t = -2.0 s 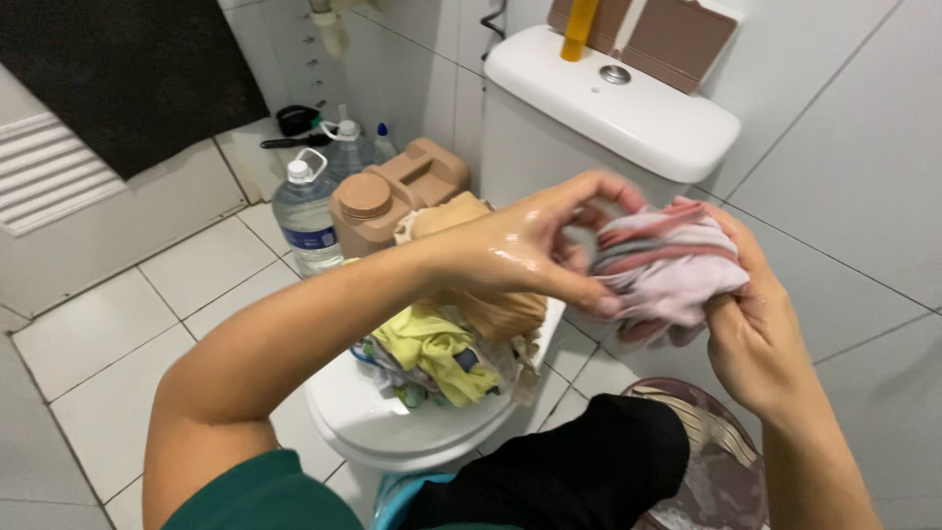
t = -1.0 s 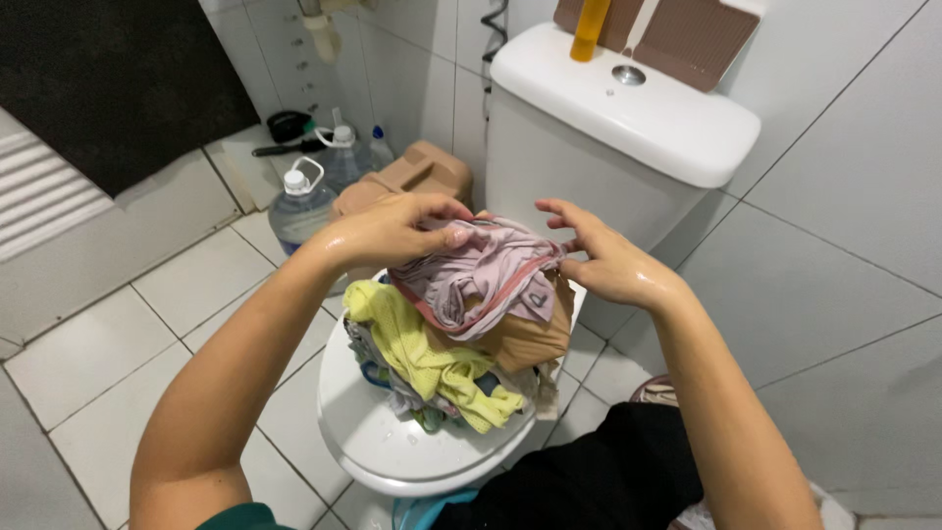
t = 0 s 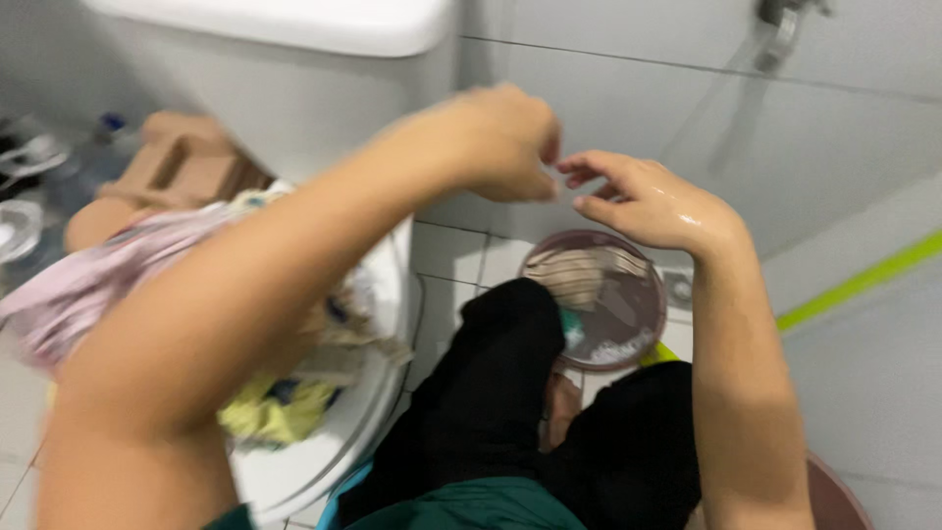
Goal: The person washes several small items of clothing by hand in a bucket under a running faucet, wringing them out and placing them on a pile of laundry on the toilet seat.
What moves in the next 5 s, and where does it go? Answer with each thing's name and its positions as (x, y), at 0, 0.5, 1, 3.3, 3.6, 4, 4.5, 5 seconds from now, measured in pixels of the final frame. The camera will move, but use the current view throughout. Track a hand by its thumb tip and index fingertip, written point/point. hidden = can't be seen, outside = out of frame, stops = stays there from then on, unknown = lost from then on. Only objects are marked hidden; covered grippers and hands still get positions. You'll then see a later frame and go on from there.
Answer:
teal underwear: (570, 324) (570, 324) (570, 361) (644, 232) (638, 230) (676, 223) (690, 253) (672, 247)
left hand: (546, 196)/(541, 159) (613, 343)/(613, 330) (583, 386)/(584, 375) unknown
right hand: (580, 204)/(563, 168) (655, 276)/(657, 259) (641, 289)/(646, 276) (651, 225)/(657, 230) (654, 218)/(661, 235) (706, 202)/(694, 207) (700, 250)/(678, 252) (685, 240)/(670, 246)

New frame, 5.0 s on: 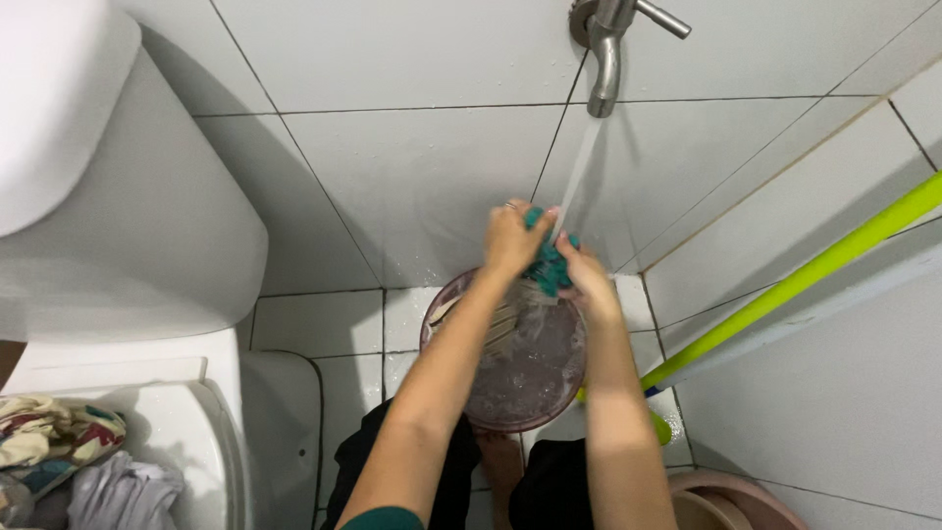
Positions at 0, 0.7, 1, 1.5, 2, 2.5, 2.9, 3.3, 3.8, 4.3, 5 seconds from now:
teal underwear: (549, 258) (552, 238) (536, 275) (536, 264) (551, 253) (535, 297) (546, 265) (522, 267) (576, 268) (590, 259) (572, 263)
left hand: (551, 217)/(535, 211) (568, 237)/(557, 234) (549, 240)/(535, 229) (540, 240)/(530, 238) (507, 193)/(507, 189) (560, 245)/(555, 246) (548, 265)/(544, 246) (540, 220)/(534, 199) (540, 271)/(542, 243) (527, 265)/(518, 256) (590, 250)/(571, 262)
right hand: (568, 236)/(556, 244) (570, 244)/(556, 237) (553, 241)/(538, 246) (548, 244)/(548, 240) (608, 245)/(582, 240) (564, 230)/(551, 229) (568, 221)/(555, 228) (552, 267)/(555, 264) (656, 209)/(653, 228) (690, 212)/(694, 210) (591, 245)/(561, 251)

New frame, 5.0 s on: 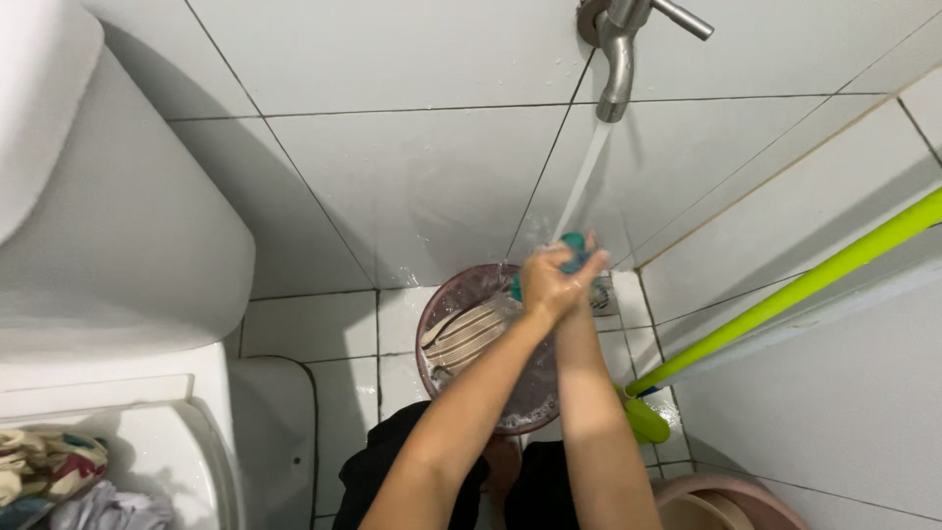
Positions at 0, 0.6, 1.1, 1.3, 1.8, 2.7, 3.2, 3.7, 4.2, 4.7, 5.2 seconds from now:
teal underwear: (567, 258) (540, 287) (537, 276) (555, 275) (532, 244) (529, 278) (525, 262) (520, 253) (531, 278) (493, 289) (459, 299)
metal faucet lever: (683, 18) (683, 18) (683, 18) (683, 18) (683, 18) (683, 18) (683, 18) outside (650, 12) stops
left hand: (586, 246)/(566, 258) (568, 251)/(554, 236) (505, 226)/(517, 202) (509, 273)/(518, 225) (534, 249)/(527, 219) (532, 276)/(543, 260) (515, 277)/(511, 271) (590, 3)/outside (504, 265)/(533, 250) (462, 306)/(461, 298) (453, 331)/(443, 297)
right hand: (585, 239)/(555, 245) (548, 289)/(553, 272) (538, 276)/(547, 254) (549, 272)/(554, 242) (554, 257)/(549, 234) (502, 296)/(516, 291) (526, 260)/(528, 246) (514, 278)/(526, 276) (508, 291)/(513, 289) (466, 300)/(477, 293) (454, 308)/(464, 293)

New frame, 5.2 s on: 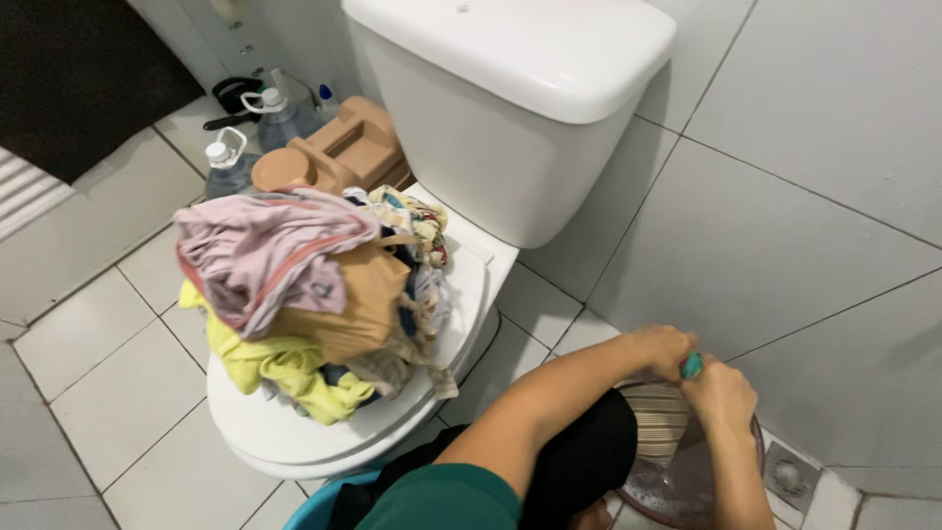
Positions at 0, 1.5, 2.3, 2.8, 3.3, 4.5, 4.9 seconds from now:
teal underwear: (690, 365) (499, 279) stops
beige and brown striped bra: (658, 421) (658, 421) (698, 456) (702, 432) (792, 364) (848, 384) (867, 383)
left hand: (678, 381)/(685, 351) (669, 429)/(669, 414) (652, 458)/(656, 444) (710, 442)/(699, 419) (787, 375)/(828, 342) outside outside
right hand: (681, 368)/(697, 364) (694, 334)/(701, 326) (821, 425)/(838, 422) (791, 433)/(823, 428) (780, 381)/(782, 366) (900, 391)/(871, 375) (901, 409)/(885, 391)

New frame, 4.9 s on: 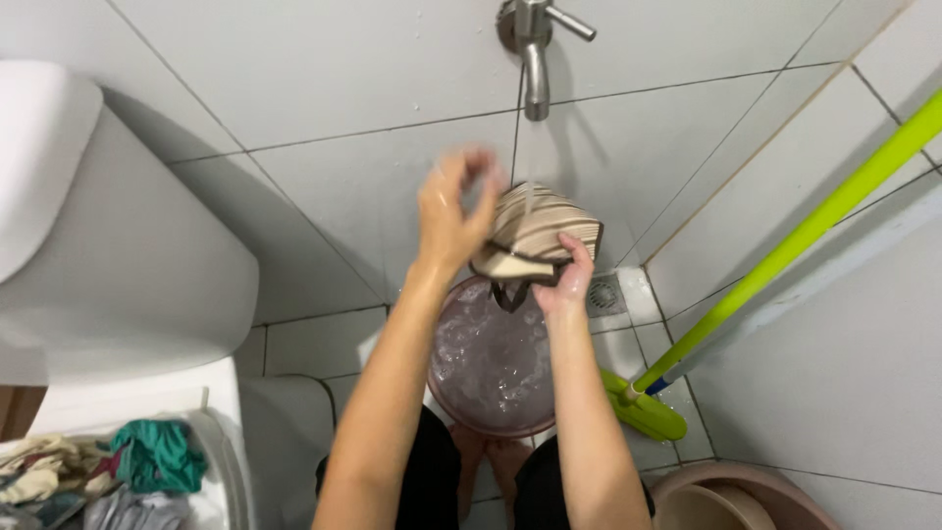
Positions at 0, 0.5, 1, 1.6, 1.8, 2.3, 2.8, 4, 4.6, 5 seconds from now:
beige and brown striped bra: (534, 237) (515, 235) (545, 244) (543, 260) (560, 263) (529, 283) (527, 264) (538, 265) (518, 241) (533, 253)
left hand: (519, 191)/(495, 146) (512, 254)/(493, 214) (540, 294)/(532, 267) (533, 304)/(527, 285) (519, 320)/(516, 272) (541, 254)/(533, 229) (532, 236)/(537, 219) (543, 290)/(531, 285) (543, 273)/(542, 241) (549, 276)/(541, 271)
right hand: (565, 236)/(552, 227) (562, 239)/(595, 235) (519, 231)/(532, 222) (554, 223)/(550, 227) (609, 211)/(586, 223) (551, 284)/(567, 228) (517, 255)/(524, 222) (525, 233)/(529, 241) (483, 245)/(517, 195) (511, 239)/(523, 234)

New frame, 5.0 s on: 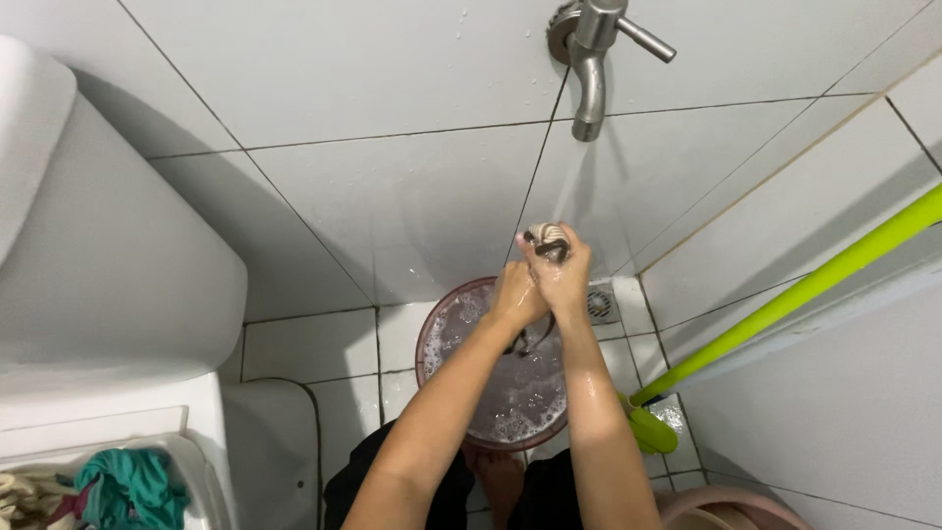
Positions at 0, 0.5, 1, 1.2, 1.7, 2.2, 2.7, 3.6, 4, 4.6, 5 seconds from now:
beige and brown striped bra: (545, 258) (543, 252) (534, 277) (537, 286) (547, 253) (577, 249) (581, 250) (574, 242) (548, 257) (539, 261) (528, 297)
metal faucet lever: (646, 40) (646, 40) (646, 40) (646, 40) (646, 40) (646, 40) (646, 40) (646, 40) (646, 40) (629, 43) (602, 39)
left hand: (559, 282)/(550, 276) (555, 290)/(546, 274) (562, 256)/(560, 200) (582, 269)/(577, 240) (572, 246)/(557, 231) (549, 282)/(546, 235) (545, 298)/(549, 272) (533, 244)/(542, 247) (538, 247)/(521, 224) (563, 53)/(646, 30) (483, 232)/(517, 203)
right hand: (525, 242)/(537, 237) (530, 252)/(550, 230) (526, 275)/(531, 243) (517, 279)/(518, 256) (522, 242)/(524, 230) (541, 233)/(555, 210) (550, 229)/(550, 242) (552, 234)/(552, 232) (519, 269)/(514, 247) (514, 277)/(520, 257) (517, 311)/(487, 287)

